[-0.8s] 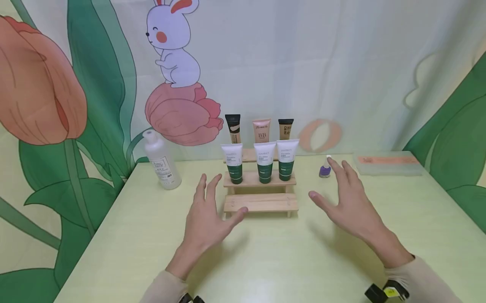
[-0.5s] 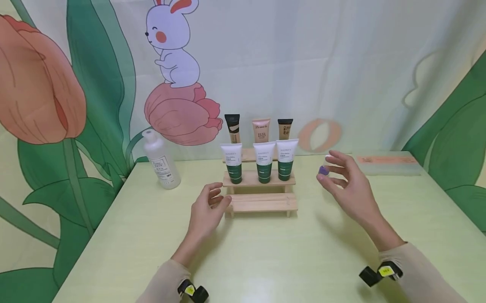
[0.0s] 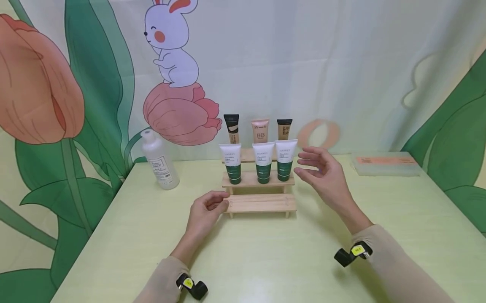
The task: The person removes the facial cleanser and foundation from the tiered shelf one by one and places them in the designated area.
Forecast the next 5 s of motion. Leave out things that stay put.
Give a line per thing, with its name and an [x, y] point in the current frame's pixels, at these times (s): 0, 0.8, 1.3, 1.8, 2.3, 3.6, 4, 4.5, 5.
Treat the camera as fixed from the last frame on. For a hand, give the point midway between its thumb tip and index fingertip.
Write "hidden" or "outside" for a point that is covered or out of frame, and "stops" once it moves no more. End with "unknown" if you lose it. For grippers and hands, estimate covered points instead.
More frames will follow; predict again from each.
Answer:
white and green facial cleanser tube: [285, 160] [285, 160] [306, 155] [348, 150] [392, 148] [397, 188] [397, 192] [398, 192] [401, 201]
right hand: [295, 159] [283, 161] [302, 156] [339, 151] [377, 151] [387, 188] [388, 188] [395, 188] [402, 168]

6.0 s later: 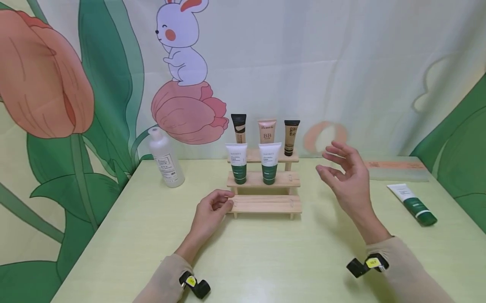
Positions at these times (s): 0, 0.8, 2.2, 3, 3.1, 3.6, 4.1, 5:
white and green facial cleanser tube: [270, 163] [269, 163] [301, 150] [378, 151] [380, 154] [380, 182] [371, 194] [371, 201]
right hand: [318, 156] [272, 163] [299, 151] [368, 152] [371, 155] [371, 180] [361, 192] [365, 192]

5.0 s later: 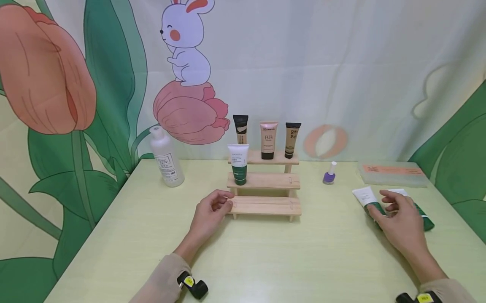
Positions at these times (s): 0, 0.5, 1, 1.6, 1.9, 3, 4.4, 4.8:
white and green facial cleanser tube: [371, 204] [370, 204] [382, 213] stops
white and green facial cleanser tube: [239, 164] [239, 164] [239, 164] [239, 164] [239, 164] [239, 164] [313, 162] [340, 167]
right hand: [363, 195] [368, 189] [346, 178] [293, 166] [272, 164] [240, 163] [309, 161] [333, 166]

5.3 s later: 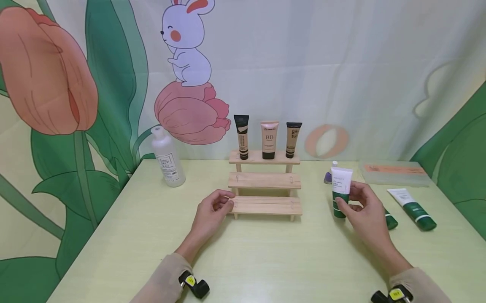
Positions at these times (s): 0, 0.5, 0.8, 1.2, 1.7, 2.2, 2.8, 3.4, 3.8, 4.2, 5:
white and green facial cleanser tube: [341, 192] [338, 198] [336, 202] [336, 203] [338, 205] [346, 205] stops
tan foundation tube with black ends: [292, 140] [292, 140] [292, 140] [292, 140] [292, 140] [292, 140] [292, 140] [292, 140] [292, 139] [297, 139] [339, 135]
right hand: [333, 187] [332, 194] [329, 195] [332, 195] [338, 193] [337, 178] [308, 151] [292, 141] [288, 140] [293, 140] [332, 138]

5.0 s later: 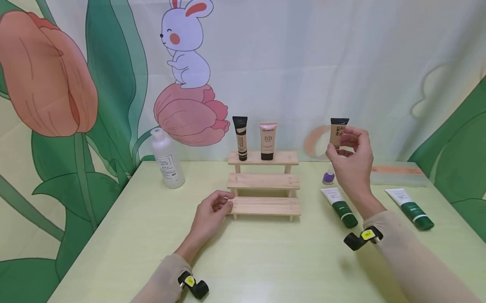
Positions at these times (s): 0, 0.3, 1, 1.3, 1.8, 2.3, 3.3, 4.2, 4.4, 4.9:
tan foundation tube with black ends: [336, 136] [363, 136] [439, 157] [451, 181] [449, 227] [443, 255] [444, 259] stops
right hand: [330, 138] [354, 139] [422, 157] [433, 179] [432, 221] [429, 245] [425, 207] [304, 144] [291, 139] [271, 139]

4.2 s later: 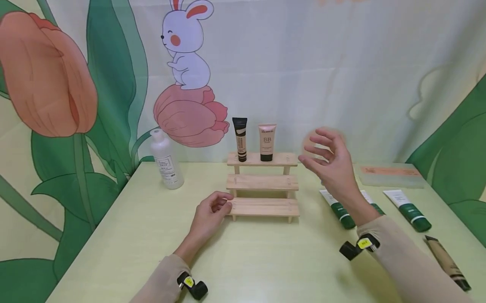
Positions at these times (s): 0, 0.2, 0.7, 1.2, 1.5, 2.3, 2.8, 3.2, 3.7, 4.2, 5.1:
pink BB cream tube with black cap: [267, 142] [267, 142] [267, 142] [267, 142] [270, 141] [322, 139] [369, 141] [396, 151] [406, 195] [410, 235] [401, 256]
right hand: [303, 145] [290, 140] [270, 140] [264, 142] [267, 140] [316, 137] [358, 141] [383, 149] [393, 187] [395, 218] [385, 234]

